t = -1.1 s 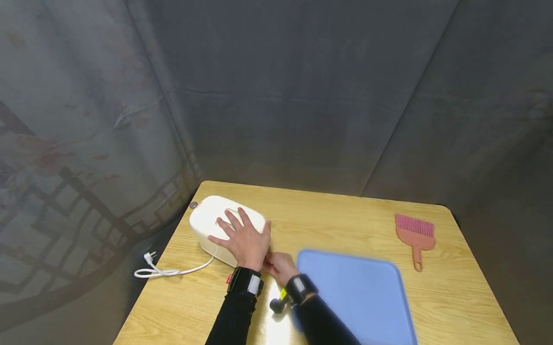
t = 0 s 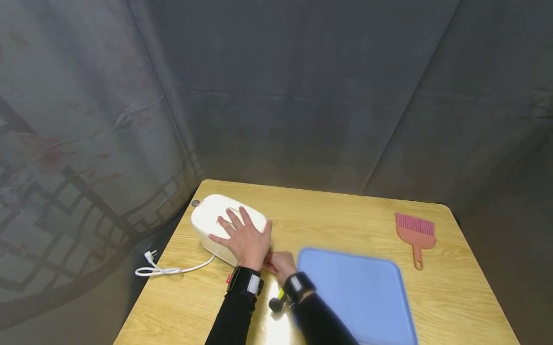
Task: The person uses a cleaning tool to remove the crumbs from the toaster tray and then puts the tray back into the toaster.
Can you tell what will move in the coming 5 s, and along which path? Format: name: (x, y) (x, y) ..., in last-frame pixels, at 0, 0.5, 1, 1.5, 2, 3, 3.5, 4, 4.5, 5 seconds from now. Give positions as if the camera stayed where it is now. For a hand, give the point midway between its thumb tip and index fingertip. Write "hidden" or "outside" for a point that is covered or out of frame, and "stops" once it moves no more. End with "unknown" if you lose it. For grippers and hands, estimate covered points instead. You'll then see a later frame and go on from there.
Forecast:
metal toaster crumb tray: hidden hidden hidden (270, 255) (273, 260) (278, 260) (280, 260) (282, 262) (284, 262) (287, 262)
right hand: (265, 261) (271, 265) (271, 262) (277, 260) (284, 261) (295, 262) (300, 265) (305, 268) (310, 269) (317, 273)

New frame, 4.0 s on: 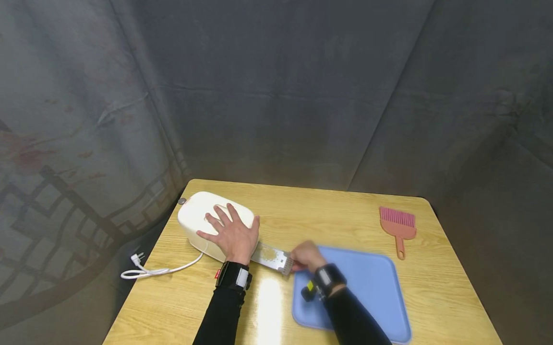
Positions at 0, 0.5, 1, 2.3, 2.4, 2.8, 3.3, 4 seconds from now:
metal toaster crumb tray: (271, 258) (273, 258) (276, 258) (299, 231) (299, 230) (302, 227) stops
right hand: (295, 262) (299, 263) (306, 267) (320, 251) (320, 250) stops

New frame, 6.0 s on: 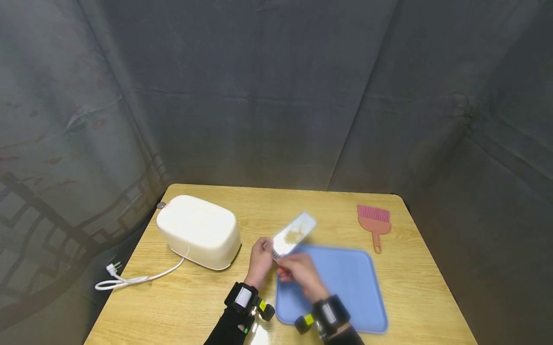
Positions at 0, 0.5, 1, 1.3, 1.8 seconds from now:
metal toaster crumb tray: (293, 235) (296, 238) (292, 242) (292, 247) (293, 249)
right hand: (279, 266) (281, 268) (330, 255) (364, 244) (381, 236)

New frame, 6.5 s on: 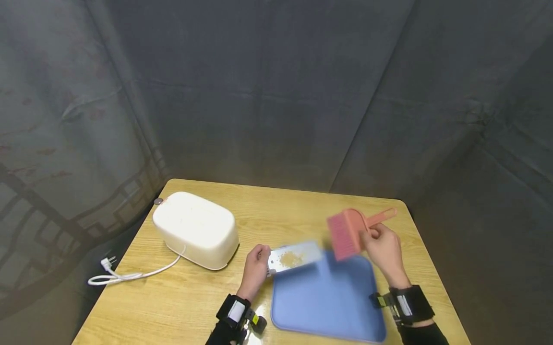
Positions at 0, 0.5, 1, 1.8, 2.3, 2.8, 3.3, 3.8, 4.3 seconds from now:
metal toaster crumb tray: (294, 257) (286, 260) (274, 265) (272, 269) (279, 265) (284, 265) (289, 265) (293, 265) (294, 265)
pink hand brush: (352, 231) (315, 240) (297, 248) (294, 256) (304, 254) (314, 253) (322, 253) (330, 254) (336, 255)
right hand: (368, 231) (331, 239) (312, 247) (307, 254) (317, 253) (328, 254) (337, 254) (345, 255) (353, 256)

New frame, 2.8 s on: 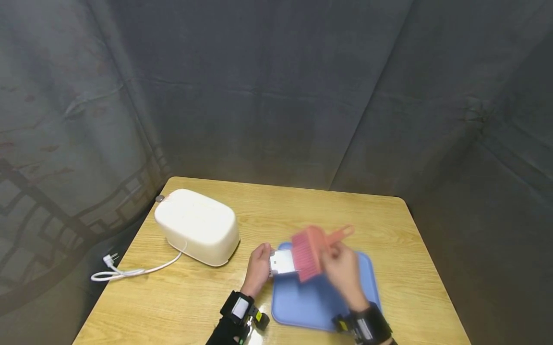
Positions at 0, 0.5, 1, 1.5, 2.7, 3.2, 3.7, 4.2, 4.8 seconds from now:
metal toaster crumb tray: (284, 262) (289, 261) (293, 261) (294, 262) (296, 263) (282, 264) (275, 266) (278, 265) (288, 264)
pink hand brush: (314, 250) (322, 250) (329, 251) (335, 252) (344, 248) (309, 247) (296, 254) (302, 255) (318, 254)
right hand: (327, 250) (336, 251) (344, 252) (351, 253) (360, 252) (324, 248) (309, 252) (317, 254) (333, 255)

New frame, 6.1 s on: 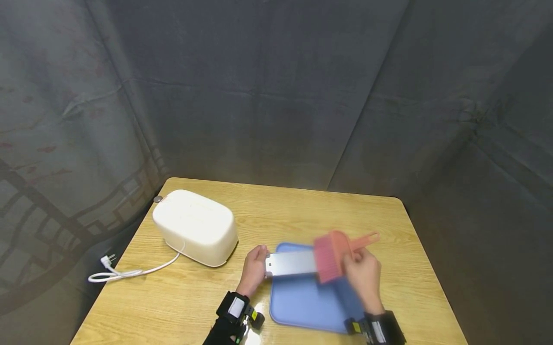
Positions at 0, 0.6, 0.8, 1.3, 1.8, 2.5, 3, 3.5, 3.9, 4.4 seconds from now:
metal toaster crumb tray: (292, 264) (291, 263) (287, 263) (272, 266) (273, 266) (281, 263) (286, 263) (288, 263) stops
pink hand brush: (336, 254) (334, 249) (320, 248) (294, 252) (295, 254) (308, 253) (317, 253) (323, 252) (328, 252) (333, 252)
right hand: (352, 256) (350, 252) (336, 250) (307, 250) (309, 253) (323, 252) (332, 252) (338, 253) (344, 253) (349, 254)

